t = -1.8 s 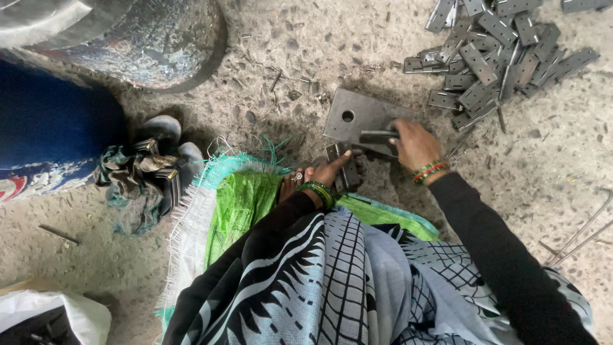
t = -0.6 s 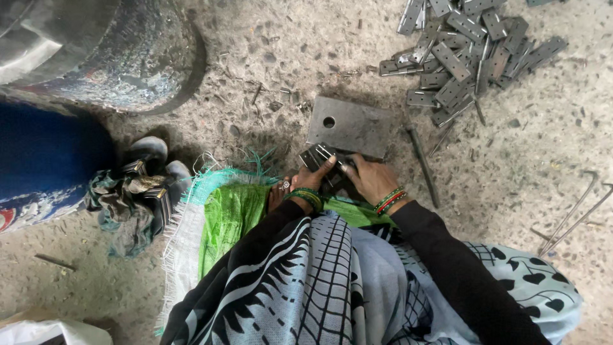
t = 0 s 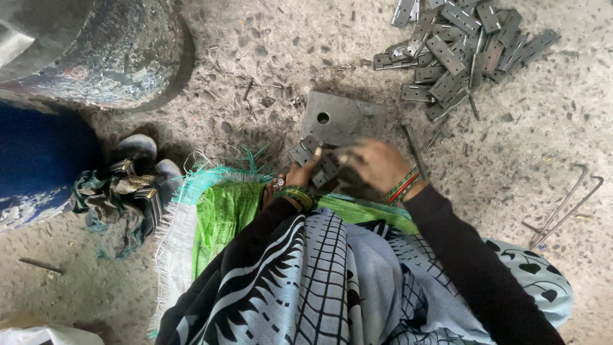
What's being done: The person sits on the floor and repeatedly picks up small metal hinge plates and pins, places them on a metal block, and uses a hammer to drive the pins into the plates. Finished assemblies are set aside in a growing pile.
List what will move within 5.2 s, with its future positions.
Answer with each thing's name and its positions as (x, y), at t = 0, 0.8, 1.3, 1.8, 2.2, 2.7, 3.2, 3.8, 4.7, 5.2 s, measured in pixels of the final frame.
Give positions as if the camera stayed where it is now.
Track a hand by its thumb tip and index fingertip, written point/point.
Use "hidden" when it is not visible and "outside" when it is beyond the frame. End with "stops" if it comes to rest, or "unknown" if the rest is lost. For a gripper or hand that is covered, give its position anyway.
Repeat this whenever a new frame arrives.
metal hinge: (448, 84) (448, 90) (355, 137) hidden hidden hidden hidden hidden hidden hidden
metal hinge: (417, 93) (417, 93) (417, 93) (402, 124) (426, 98) (353, 135) (341, 153) hidden hidden hidden
metal hinge: hidden hidden (448, 100) (448, 100) (448, 100) (448, 100) (448, 100) (447, 101) (463, 84) (368, 129)
left hand: (316, 151)/(312, 155) (327, 156)/(323, 158) (321, 155)/(311, 166) (323, 157)/(320, 158) (325, 157)/(323, 159) (323, 150)/(308, 164) (326, 160)/(322, 150) (324, 161)/(322, 157) (327, 161)/(325, 156) (333, 162)/(306, 165)
right hand: (344, 159)/(341, 153) (459, 109)/(458, 105) (370, 146)/(373, 150) (416, 131)/(410, 107) (426, 112)/(440, 101) (366, 145)/(373, 145) (349, 153)/(355, 159) (444, 110)/(471, 92) (469, 94)/(475, 89) (373, 145)/(376, 121)

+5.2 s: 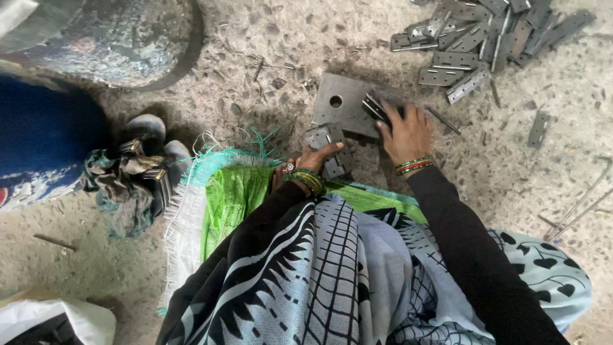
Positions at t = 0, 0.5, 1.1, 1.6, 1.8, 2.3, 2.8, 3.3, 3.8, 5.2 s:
stack of metal hinges: (329, 149) (318, 142) (320, 141) (328, 148) (325, 146) (325, 144) (324, 144) (323, 141) (317, 138) (354, 97)
metal hinge: (377, 108) (334, 138) (345, 127) hidden hidden hidden hidden hidden hidden hidden
metal hinge: (467, 85) (467, 85) (467, 85) (461, 84) (455, 101) (477, 50) (394, 81) (371, 99) (343, 135) hidden
left hand: (338, 144)/(310, 147) (330, 134)/(325, 131) (318, 130)/(319, 132) (332, 143)/(330, 136) (330, 143)/(329, 140) (329, 138)/(323, 135) (327, 136)/(324, 135) (328, 132)/(326, 131) (327, 136)/(323, 130) (368, 115)/(364, 90)
right hand: (382, 126)/(386, 101) (345, 148)/(348, 141) (363, 131)/(367, 129) (460, 90)/(472, 54) (463, 114)/(479, 96) (469, 85)/(466, 66) (411, 93)/(400, 108) (373, 116)/(377, 120) (354, 146)/(355, 140) (435, 161)/(439, 152)

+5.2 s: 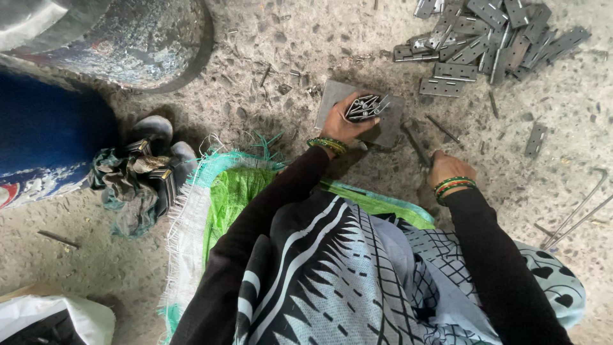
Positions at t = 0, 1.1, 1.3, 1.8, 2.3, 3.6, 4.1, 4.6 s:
metal rod hammer: (421, 155) (377, 107) (395, 90) (429, 156) stops
stack of metal hinges: (365, 107) (359, 111) (356, 102) (174, 72) hidden hidden hidden hidden
metal hinge: (441, 87) (441, 87) (441, 87) (441, 87) (446, 97) (371, 135) (359, 143) hidden
left hand: (378, 124)/(374, 102) (371, 126)/(369, 101) (366, 118)/(362, 99) (266, 126)/(249, 107) (291, 164)/(290, 150) (353, 143)/(354, 137) (347, 140)/(347, 133) (339, 141)/(339, 141)
right hand: (437, 172)/(441, 164) (391, 134)/(394, 155) (413, 122)/(416, 145) (431, 162)/(441, 163) (454, 96)/(466, 80) (366, 148)/(379, 136) (367, 155)/(364, 158) (372, 133)/(383, 134)

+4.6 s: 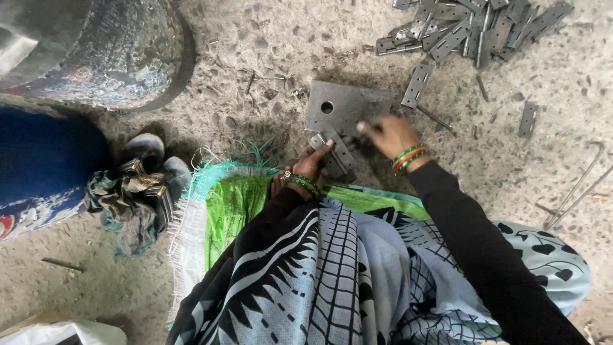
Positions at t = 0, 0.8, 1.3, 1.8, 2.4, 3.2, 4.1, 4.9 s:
stack of metal hinges: (332, 155) (329, 151) (332, 153) (325, 154) (330, 151) (325, 151) (312, 143) (309, 145)
metal hinge: (417, 85) (457, 50) (376, 107) hidden hidden hidden hidden hidden
metal hinge: (448, 42) (448, 42) (448, 42) (463, 41) (475, 27) (364, 113) (356, 135) hidden
left hand: (328, 142)/(330, 140) (335, 144)/(330, 148) (334, 141)/(317, 149) (334, 149)/(329, 144) (337, 147)/(327, 151) (335, 144)/(337, 139) (331, 141)/(321, 134) (323, 142)/(319, 140)
right hand: (362, 129)/(374, 129) (478, 68)/(479, 44) (385, 119)/(393, 108) (447, 50)/(469, 47) (479, 38)/(484, 34) (368, 126)/(383, 106) (341, 153)/(348, 137) (406, 84)/(408, 78)

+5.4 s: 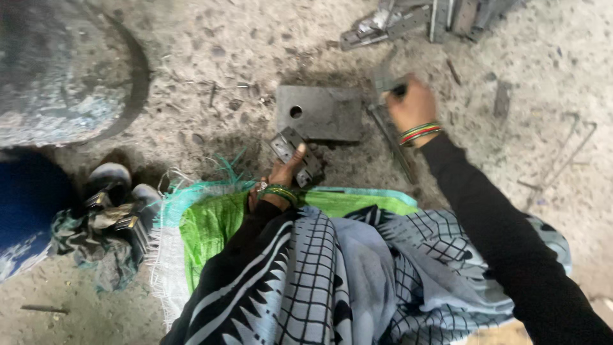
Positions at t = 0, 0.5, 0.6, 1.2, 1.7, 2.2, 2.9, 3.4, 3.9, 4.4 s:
stack of metal hinges: (296, 157) (294, 156) (298, 156) (292, 152) stops
metal hinge: (502, 99) (510, 90) (504, 99) (356, 96) (318, 148) (310, 140) hidden hidden hidden hidden
metal hinge: hidden hidden hidden hidden hidden hidden outside (419, 55) (331, 123) (358, 67)
left hand: (300, 150)/(289, 154) (305, 154)/(302, 151) (301, 149)/(302, 147) (288, 138)/(307, 144) (303, 148)/(302, 143) (300, 146)/(297, 145) (305, 154)/(301, 144) (303, 149)/(301, 145) stops
right hand: (386, 92)/(398, 89) (483, 93)/(514, 84) (491, 104)/(529, 102) (366, 111)/(367, 89) (314, 160)/(326, 143) (323, 140)/(325, 138) (400, 21)/(386, 3) (412, 71)/(440, 33) (345, 134)/(342, 114) (370, 98)/(364, 87)

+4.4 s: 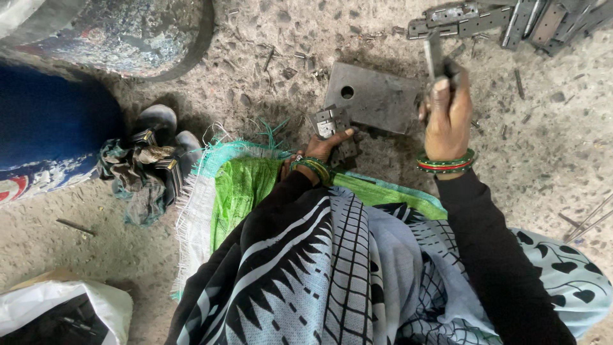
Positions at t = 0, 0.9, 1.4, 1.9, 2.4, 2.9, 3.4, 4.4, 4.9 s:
metal hinge: (435, 59) (358, 131) (361, 122) hidden hidden hidden hidden hidden hidden
metal hinge: (451, 13) (451, 13) (451, 13) (452, 13) outside (386, 101) (354, 121) hidden hidden
metal hinge: (431, 29) (431, 29) (431, 29) (431, 29) (431, 29) (431, 29) (431, 29) (510, 3) (388, 109)
left hand: (348, 133)/(346, 131) (348, 129)/(344, 122) (338, 128)/(339, 129) (340, 131)/(344, 129) (351, 138)/(344, 133) (344, 139)/(345, 135) (340, 128)/(331, 130) (348, 131)/(349, 130) (342, 133)/(346, 130)
right hand: (440, 94)/(433, 82) (368, 134)/(377, 130) (373, 126)/(375, 124) (454, 36)/(455, 9) (520, 19)/(515, 0) (399, 127)/(406, 105) (365, 132)/(375, 117) (509, 20)/outside (398, 121)/(406, 99)

